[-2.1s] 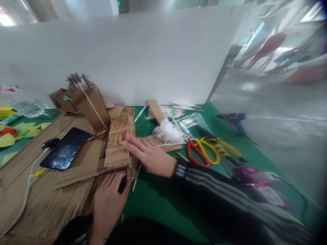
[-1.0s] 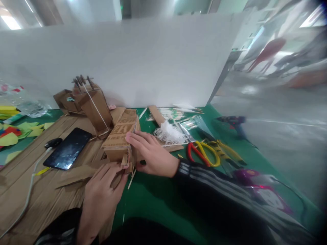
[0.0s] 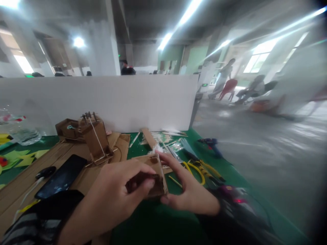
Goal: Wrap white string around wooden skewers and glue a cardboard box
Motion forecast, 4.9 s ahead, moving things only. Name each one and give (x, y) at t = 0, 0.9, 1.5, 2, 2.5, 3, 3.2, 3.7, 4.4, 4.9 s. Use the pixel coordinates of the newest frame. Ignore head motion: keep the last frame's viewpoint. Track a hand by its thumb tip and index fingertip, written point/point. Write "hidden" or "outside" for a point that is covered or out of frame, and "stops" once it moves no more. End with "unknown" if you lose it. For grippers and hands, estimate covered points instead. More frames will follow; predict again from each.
printed cardboard box: (151, 177) (161, 180) (162, 183) (162, 183) (162, 185) (162, 186) (161, 184) (157, 141) (125, 128) (128, 128)
left hand: (149, 179)/(155, 176) (157, 165)/(163, 172) (158, 169)/(160, 172) (157, 169)/(161, 175) (160, 170)/(161, 172) (160, 172)/(163, 169) (153, 171)/(158, 164) (120, 158)/(120, 160) (130, 178)/(131, 172) (129, 179)/(132, 172)
right hand: (161, 200)/(157, 152) (173, 192)/(156, 154) (171, 192)/(156, 156) (171, 193)/(156, 156) (171, 191)/(158, 155) (171, 191)/(158, 155) (172, 192)/(158, 155) (169, 135)/(165, 118) (126, 117)/(130, 113) (130, 120)/(133, 114)

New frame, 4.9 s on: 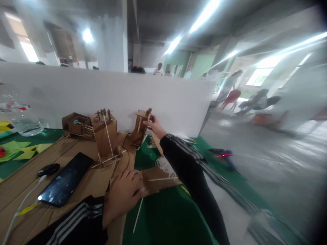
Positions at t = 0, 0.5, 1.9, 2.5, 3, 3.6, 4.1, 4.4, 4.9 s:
printed cardboard box: (140, 129) (149, 134) (146, 135) stops
bundle of white string: (165, 167) (165, 167) (165, 167) (179, 169) (175, 167) (173, 165) (176, 166) (174, 169) (173, 179)
wooden skewer with string tied on: (162, 179) (162, 179) (162, 179) (162, 179) (162, 179) (164, 186) (169, 187) (167, 184) (165, 181)
left hand: (142, 187)/(143, 179) (141, 187)/(143, 179) (151, 171)/(151, 165) (171, 170)/(179, 162) (167, 166)/(171, 163) (163, 166)/(161, 163) (164, 175)/(170, 158) (174, 188)/(177, 185) (170, 183)/(172, 186)
right hand: (144, 121)/(147, 115) (145, 128)/(158, 119) (176, 158)/(175, 155) (182, 179)/(178, 178) (181, 181)/(178, 181) (180, 187)/(178, 182) (182, 187)/(180, 188) (182, 190)/(179, 190) (183, 187)/(180, 190)

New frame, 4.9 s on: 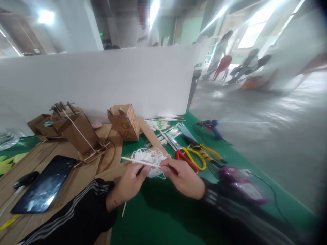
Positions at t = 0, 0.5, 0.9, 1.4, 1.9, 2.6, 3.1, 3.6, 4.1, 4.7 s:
bundle of white string: (149, 162) (150, 165) (149, 165) (151, 168) (150, 167) (149, 167) stops
wooden skewer with string tied on: (148, 164) (148, 163) (149, 164) (150, 165) (150, 168) (152, 173) (153, 176) (152, 165) (145, 162) (147, 163)
left hand: (150, 166)/(154, 167) (148, 164)/(150, 162) (147, 163)/(147, 162) (147, 164)/(147, 161) (150, 168)/(150, 167) (153, 173)/(153, 173) (151, 171)/(152, 171) (145, 160)/(146, 160) (144, 160)/(144, 157) (143, 159)/(142, 159)
right hand: (162, 167)/(161, 171) (162, 167)/(162, 172) (162, 168)/(162, 171) (163, 168)/(164, 174) (162, 169)/(160, 170) (160, 173)/(161, 178) unknown

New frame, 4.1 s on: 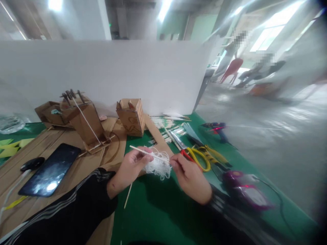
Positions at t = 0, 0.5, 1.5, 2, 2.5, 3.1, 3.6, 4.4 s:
printed cardboard box: (131, 117) (131, 117) (131, 117) (131, 117) (131, 117) (131, 117) (131, 117) (130, 132)
bundle of white string: (157, 163) (156, 165) (147, 181) (147, 179) (148, 191) (151, 190) (159, 168) (159, 169)
wooden skewer with string tied on: (156, 157) (158, 159) (154, 174) (151, 160) (154, 167) (144, 186) (171, 160) (172, 160)
left hand: (151, 155)/(151, 153) (150, 155)/(148, 154) (140, 175)/(141, 175) (142, 170)/(144, 176) (142, 181)/(148, 179) (152, 196)/(152, 182) (137, 126)/(110, 112) (128, 125)/(112, 107)
right hand: (171, 162)/(170, 164) (171, 165)/(172, 165) (164, 170)/(165, 176) (147, 187)/(144, 175) (148, 183)/(147, 181) (146, 179)/(152, 178) (159, 155)/(166, 161) (161, 154)/(166, 162)

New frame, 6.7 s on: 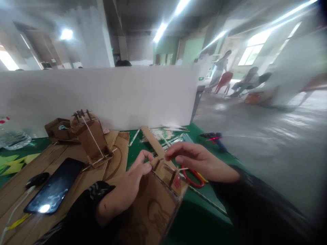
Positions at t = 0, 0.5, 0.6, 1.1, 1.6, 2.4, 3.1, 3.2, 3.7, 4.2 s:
printed cardboard box: (153, 203) (153, 203) (153, 203) (154, 203) (156, 203) (156, 204) (127, 143) (130, 142) (132, 137) (130, 136)
bundle of white string: (182, 174) (182, 174) (182, 174) (182, 174) (182, 174) (169, 181) (164, 184) (162, 184) (163, 180) (169, 177)
wooden skewer with string tied on: (183, 169) hidden hidden hidden hidden hidden (153, 173) (153, 172) hidden hidden
right hand: (176, 158)/(168, 155) (162, 165)/(159, 163) (161, 165)/(159, 164) (163, 165)/(163, 164) (163, 166)/(164, 164) (164, 167)/(159, 160) (168, 179)/(164, 162) (166, 183)/(162, 167) (166, 173)/(165, 170) (166, 169)/(164, 165)

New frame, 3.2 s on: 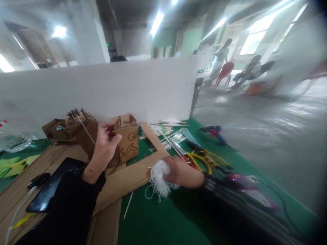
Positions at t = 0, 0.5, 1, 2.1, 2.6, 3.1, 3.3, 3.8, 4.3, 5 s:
printed cardboard box: (126, 140) (129, 134) stops
bundle of white string: (160, 179) (162, 175) (166, 172) (156, 176) (151, 177) (146, 176) (143, 175) (139, 186) (149, 193) (148, 189)
wooden skewer with string tied on: (151, 168) hidden hidden (161, 160) (161, 163) (174, 163) (175, 157) (163, 165) (157, 173) (161, 173)
left hand: (121, 134)/(113, 125) (125, 132)/(118, 124) (147, 168)/(137, 150) (146, 176)/(145, 169) (140, 167)/(142, 176) (131, 165)/(142, 169) (139, 171)/(144, 157) (140, 189)/(151, 167) (157, 196)/(153, 175) (144, 179)/(143, 174)
right hand: (165, 177)/(161, 162) (164, 168)/(163, 166) (163, 164)/(162, 161) (160, 170)/(159, 170) (162, 178)/(159, 170) (168, 156)/(167, 158) (171, 152)/(168, 151) (157, 177)/(156, 166) (155, 184)/(155, 183) (155, 182)/(155, 178)

